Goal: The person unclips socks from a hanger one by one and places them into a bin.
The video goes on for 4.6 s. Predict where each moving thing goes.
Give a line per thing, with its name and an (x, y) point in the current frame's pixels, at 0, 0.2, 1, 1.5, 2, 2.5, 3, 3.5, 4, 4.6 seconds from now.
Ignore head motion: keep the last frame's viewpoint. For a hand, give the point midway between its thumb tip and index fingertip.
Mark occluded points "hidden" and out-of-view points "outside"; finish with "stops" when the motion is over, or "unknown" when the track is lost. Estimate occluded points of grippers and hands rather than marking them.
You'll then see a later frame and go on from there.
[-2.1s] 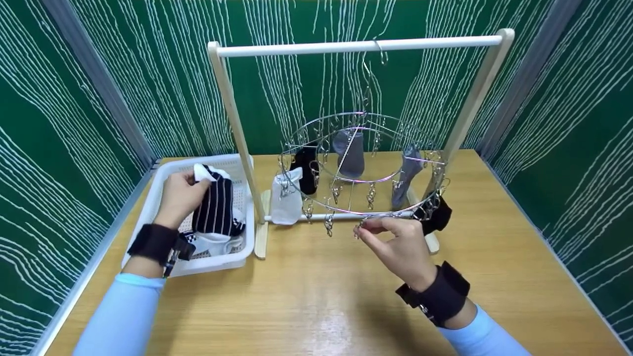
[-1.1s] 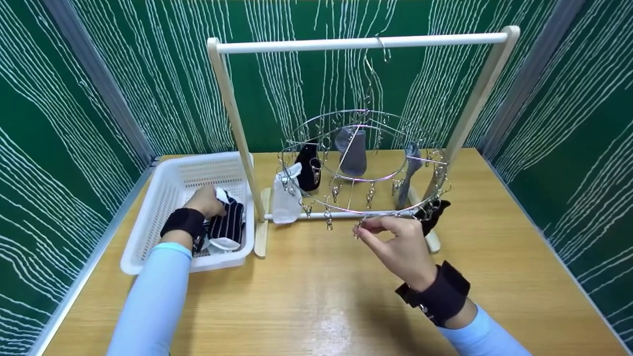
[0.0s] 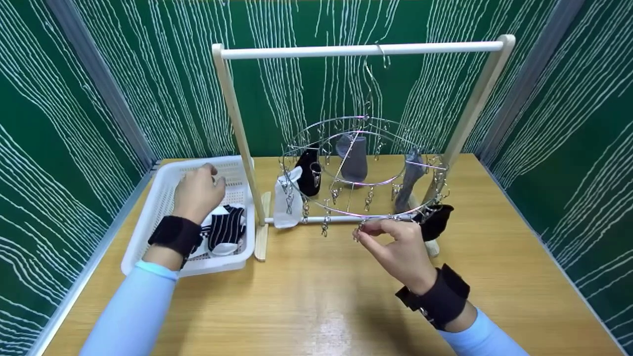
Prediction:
left hand: (231, 174) (245, 172) (339, 200) (339, 204) (331, 204) (324, 197) (314, 182) (312, 178) (359, 207) (352, 213)
right hand: (370, 231) (371, 231) (371, 230) (370, 230) (375, 233) (411, 215) (413, 209) (401, 212) (385, 213) (388, 214)

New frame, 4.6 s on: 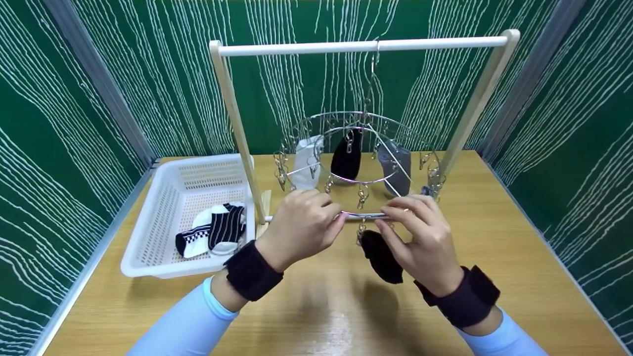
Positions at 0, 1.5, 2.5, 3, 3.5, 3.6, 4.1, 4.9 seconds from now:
black sock: (381, 256) (381, 256) (381, 256) (361, 253) (354, 252) (352, 253) (327, 246) (271, 219)
left hand: (353, 212) (337, 209) (367, 237) (374, 242) (367, 240) (365, 240) (337, 240) (281, 214)
right hand: (390, 214) (379, 228) (373, 228) (375, 228) (378, 224) (379, 224) (384, 222) (386, 223)

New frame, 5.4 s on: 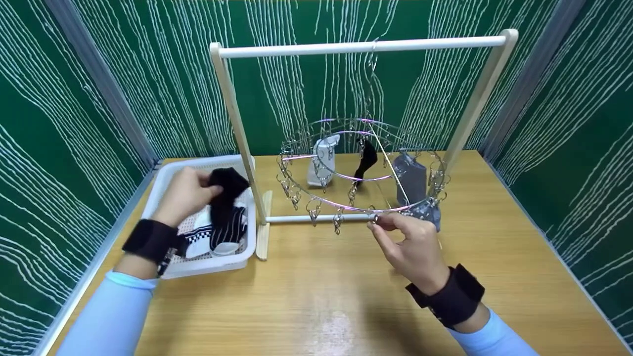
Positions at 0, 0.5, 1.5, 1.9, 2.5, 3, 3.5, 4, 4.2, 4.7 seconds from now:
black sock: (226, 193) (203, 184) (238, 218) (216, 222) stops
left hand: (233, 190) (205, 183) (242, 219) (242, 219) (243, 172) (274, 163) (343, 192) (362, 204) (359, 202) (349, 195)

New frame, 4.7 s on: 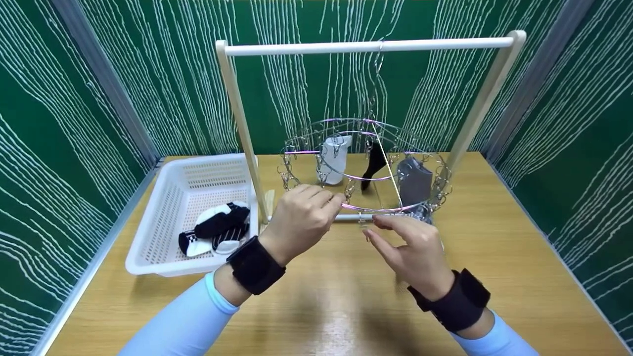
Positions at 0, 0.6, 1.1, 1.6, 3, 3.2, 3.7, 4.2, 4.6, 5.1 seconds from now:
left hand: (352, 196) (336, 191) (322, 184) (313, 177) (350, 201) (349, 198) (347, 198) (344, 196) (346, 198) (345, 210)
right hand: (379, 222) (416, 209) (422, 201) (410, 212) (394, 212) (397, 217) (384, 224) (378, 222) (373, 227) (371, 229)

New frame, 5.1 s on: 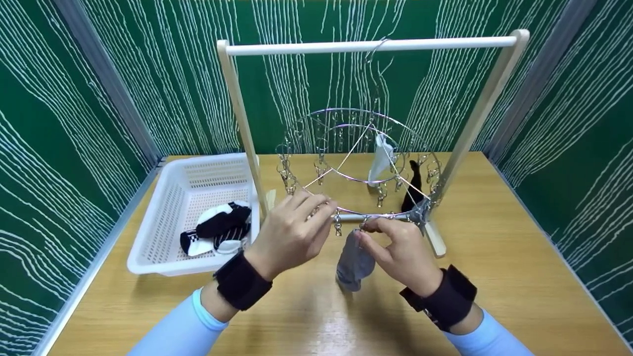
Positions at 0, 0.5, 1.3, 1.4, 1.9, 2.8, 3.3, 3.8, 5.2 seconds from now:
gray sock: (354, 261) (354, 261) (358, 264) (354, 263) (341, 259) (263, 231) (218, 207) (208, 199) (227, 230)
left hand: (347, 211) (354, 249) (368, 256) (365, 254) (351, 251) (281, 219) (238, 193) (219, 192) (253, 195)

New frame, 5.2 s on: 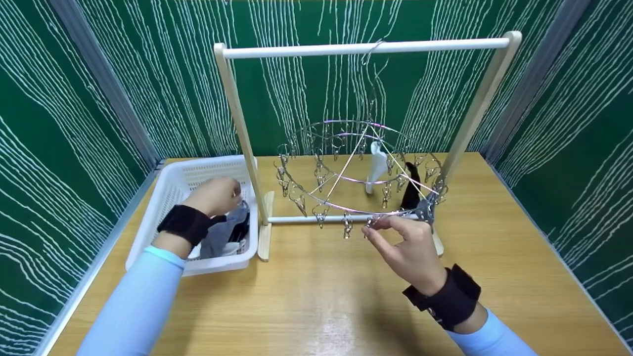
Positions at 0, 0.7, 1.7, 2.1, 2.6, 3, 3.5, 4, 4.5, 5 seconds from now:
left hand: (251, 197) (284, 162) (369, 212) (359, 209) (343, 206) (330, 200) (313, 189) (307, 182) (350, 206) (347, 208)
right hand: (381, 227) (383, 227) (378, 226) (375, 227) (401, 211) (423, 196) (419, 208) (405, 217) (391, 216) (396, 213)

